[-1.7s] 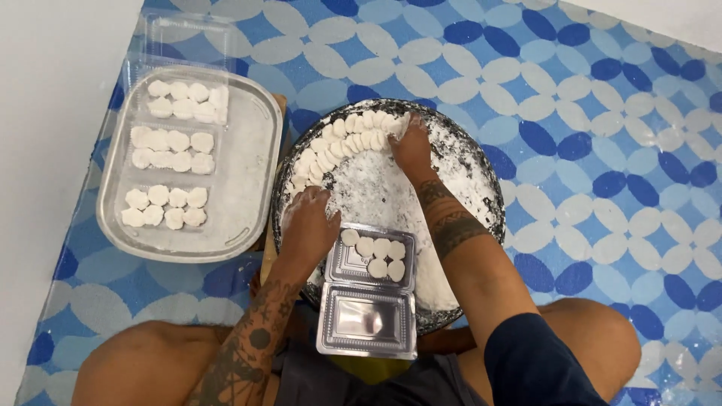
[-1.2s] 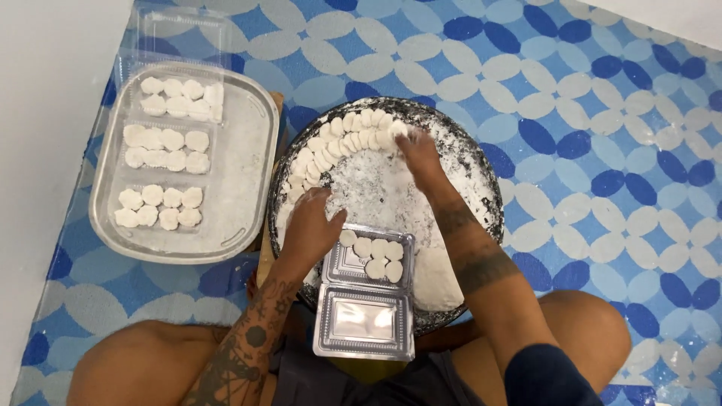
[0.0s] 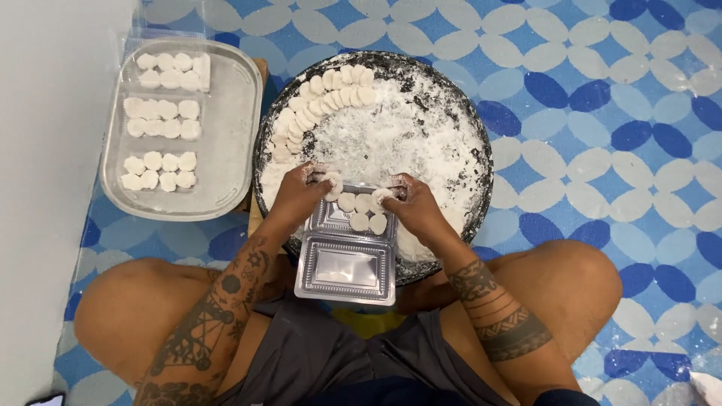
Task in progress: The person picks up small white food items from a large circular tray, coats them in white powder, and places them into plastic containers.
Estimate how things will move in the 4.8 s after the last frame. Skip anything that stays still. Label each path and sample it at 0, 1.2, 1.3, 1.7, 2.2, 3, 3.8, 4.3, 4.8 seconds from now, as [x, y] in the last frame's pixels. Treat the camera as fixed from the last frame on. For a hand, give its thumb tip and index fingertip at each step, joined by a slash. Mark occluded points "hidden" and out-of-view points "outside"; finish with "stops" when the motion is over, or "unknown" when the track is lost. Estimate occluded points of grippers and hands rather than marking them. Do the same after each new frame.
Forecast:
white dough disc: [334, 185] [331, 216] [332, 217] stops
white dough disc: [381, 197] [347, 221] stops
left hand: [323, 187]/[318, 175] [322, 223]/[330, 208] [325, 224]/[332, 209] [320, 228]/[325, 231] [334, 217]/[333, 204] [325, 210]/[320, 181] [320, 197]/[316, 178] stops
right hand: [389, 209]/[387, 194] [351, 232]/[349, 212] [351, 232]/[349, 218] [353, 233]/[354, 229] [357, 237]/[357, 237] [386, 206]/[392, 187] [404, 199]/[403, 190] stops

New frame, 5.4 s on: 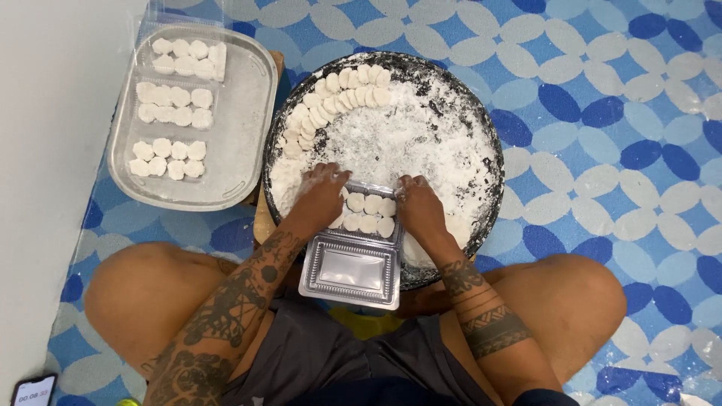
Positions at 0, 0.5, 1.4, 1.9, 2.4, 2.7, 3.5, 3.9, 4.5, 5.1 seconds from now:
left hand: [339, 195]/[347, 178] [347, 192]/[353, 184] [356, 205]/[356, 190] [346, 201]/[348, 187] [345, 202]/[352, 183] [348, 202]/[351, 183] [347, 202]/[350, 184] [349, 201]/[354, 179] [330, 196]/[333, 175] [332, 207]/[327, 186]

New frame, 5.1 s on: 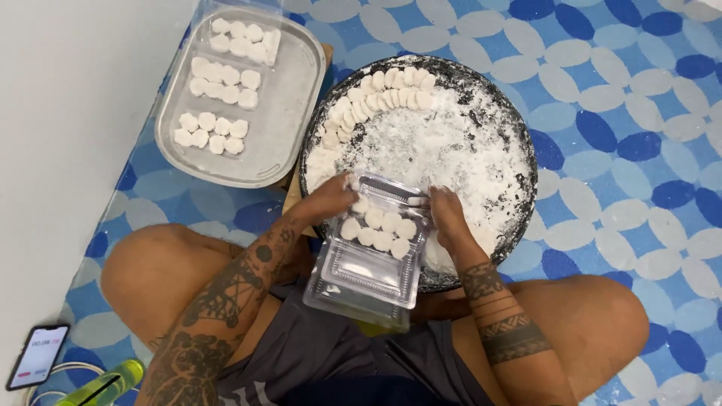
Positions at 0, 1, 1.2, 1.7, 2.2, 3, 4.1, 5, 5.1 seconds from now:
clear plastic clamshell container: [373, 245] [314, 106] [309, 95] [310, 64] [317, 69] stops
white dough disc: hidden hidden hidden [349, 71] [421, 170] [433, 190] [415, 197] [418, 196] [422, 197]
left hand: [364, 199]/[359, 179] [258, 100]/[241, 105] [280, 121]/[253, 117] [288, 109]/[279, 104] [330, 144]/[325, 133] [416, 198]/[391, 167] [376, 146]/[369, 127] [417, 111]/[395, 84] [411, 113]/[381, 94]
right hand: [425, 187]/[430, 192] [374, 112]/[375, 103] [354, 77]/[371, 73] [345, 85]/[360, 69] [414, 179]/[424, 166] [438, 204]/[432, 195] [415, 215]/[415, 202] [418, 215]/[422, 201] [420, 203]/[424, 189]

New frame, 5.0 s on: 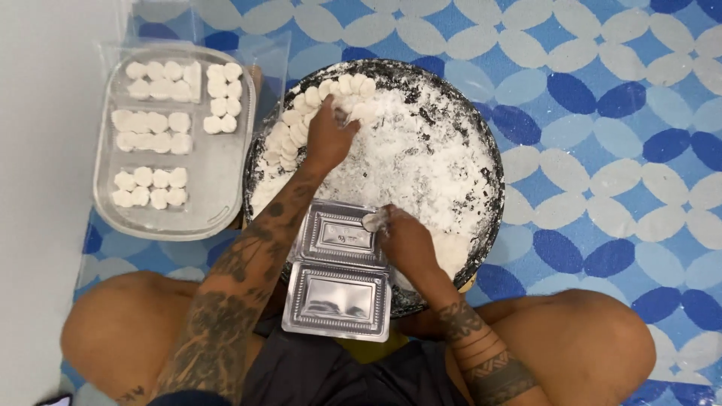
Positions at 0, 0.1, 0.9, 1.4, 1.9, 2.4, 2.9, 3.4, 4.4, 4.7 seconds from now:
small bunch of white dough discs: [341, 115] [340, 128] [334, 206] [344, 224] [353, 225] [355, 216] [355, 221] [337, 225] [343, 225] [343, 225]
left hand: [359, 123]/[332, 97] [348, 132]/[316, 113] [335, 219]/[324, 197] [341, 234]/[343, 213] [350, 242]/[347, 213] [342, 235]/[328, 205] [320, 222]/[320, 203] [319, 227]/[324, 210] [310, 214]/[311, 197] [310, 210]/[313, 199]
right hand: [380, 236]/[384, 219] [376, 227]/[380, 208] [370, 223]/[375, 196] [369, 236]/[374, 220] [357, 239]/[357, 214] [379, 223]/[375, 209] [383, 209]/[381, 199] [347, 236]/[350, 225] [382, 221]/[392, 207] [388, 223]/[395, 209]

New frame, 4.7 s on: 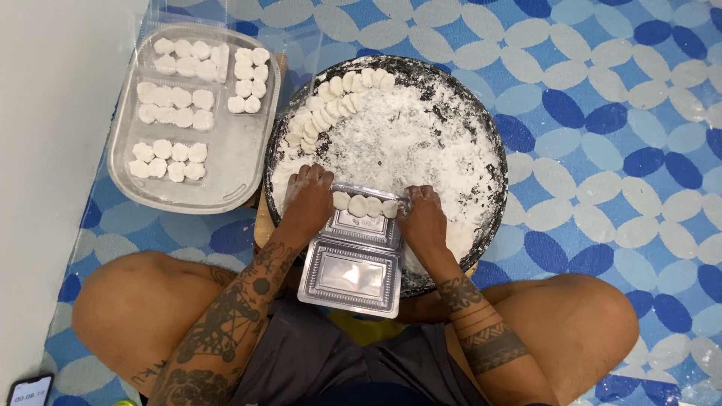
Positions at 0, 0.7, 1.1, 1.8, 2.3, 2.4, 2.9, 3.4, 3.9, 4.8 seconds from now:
small bunch of white dough discs: hidden hidden hidden hidden [382, 79] [382, 79] [382, 84] [390, 128] [391, 208] [386, 206]
left hand: [328, 192]/[331, 182] [322, 195]/[325, 179] [348, 208]/[342, 192] [338, 207]/[331, 180] [336, 181]/[328, 165] [336, 179]/[327, 162] [327, 176]/[320, 162] [348, 157]/[328, 145] [365, 196]/[355, 174] [387, 216]/[364, 198]
right hand: [401, 209]/[407, 196] [410, 204]/[407, 191] [413, 196]/[415, 186] [388, 225]/[401, 230] [406, 157]/[416, 146] [402, 129]/[409, 115] [378, 93]/[400, 77] [385, 143]/[392, 133] [400, 216]/[403, 196] [399, 221]/[404, 202]

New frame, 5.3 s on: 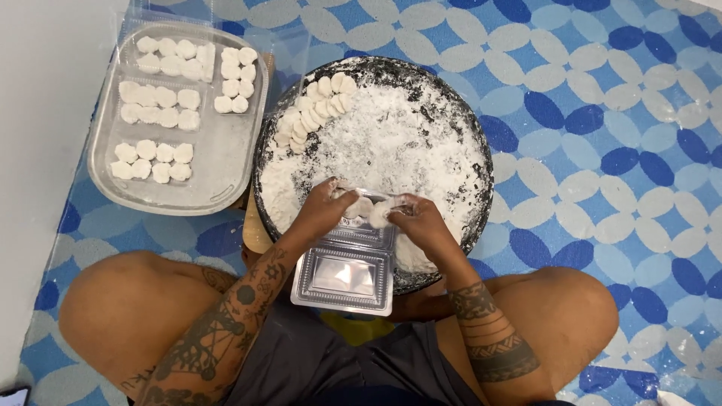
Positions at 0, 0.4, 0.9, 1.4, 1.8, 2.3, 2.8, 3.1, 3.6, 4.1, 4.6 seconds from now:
small bunch of white dough discs: [375, 211] [367, 208] [372, 209] [369, 206] [395, 193] [365, 228] [350, 224] [354, 221] [343, 226] [351, 226] [364, 228]
left hand: [358, 196]/[336, 184] [355, 224]/[344, 190] [357, 212]/[345, 184] [346, 209]/[337, 180] [343, 196]/[324, 177] [323, 194]/[314, 180] [345, 226]/[342, 206] [348, 226]/[347, 205] [335, 236]/[335, 210] [341, 235]/[348, 214] [345, 232]/[343, 227]
right hand: [387, 218]/[386, 208] [381, 221]/[392, 202] [387, 220]/[382, 210] [384, 216]/[381, 204] [410, 202]/[409, 194] [378, 257]/[375, 236] [365, 244]/[358, 235] [364, 229]/[358, 217] [350, 241]/[350, 231] [362, 233]/[365, 221] [374, 148]/[381, 134]

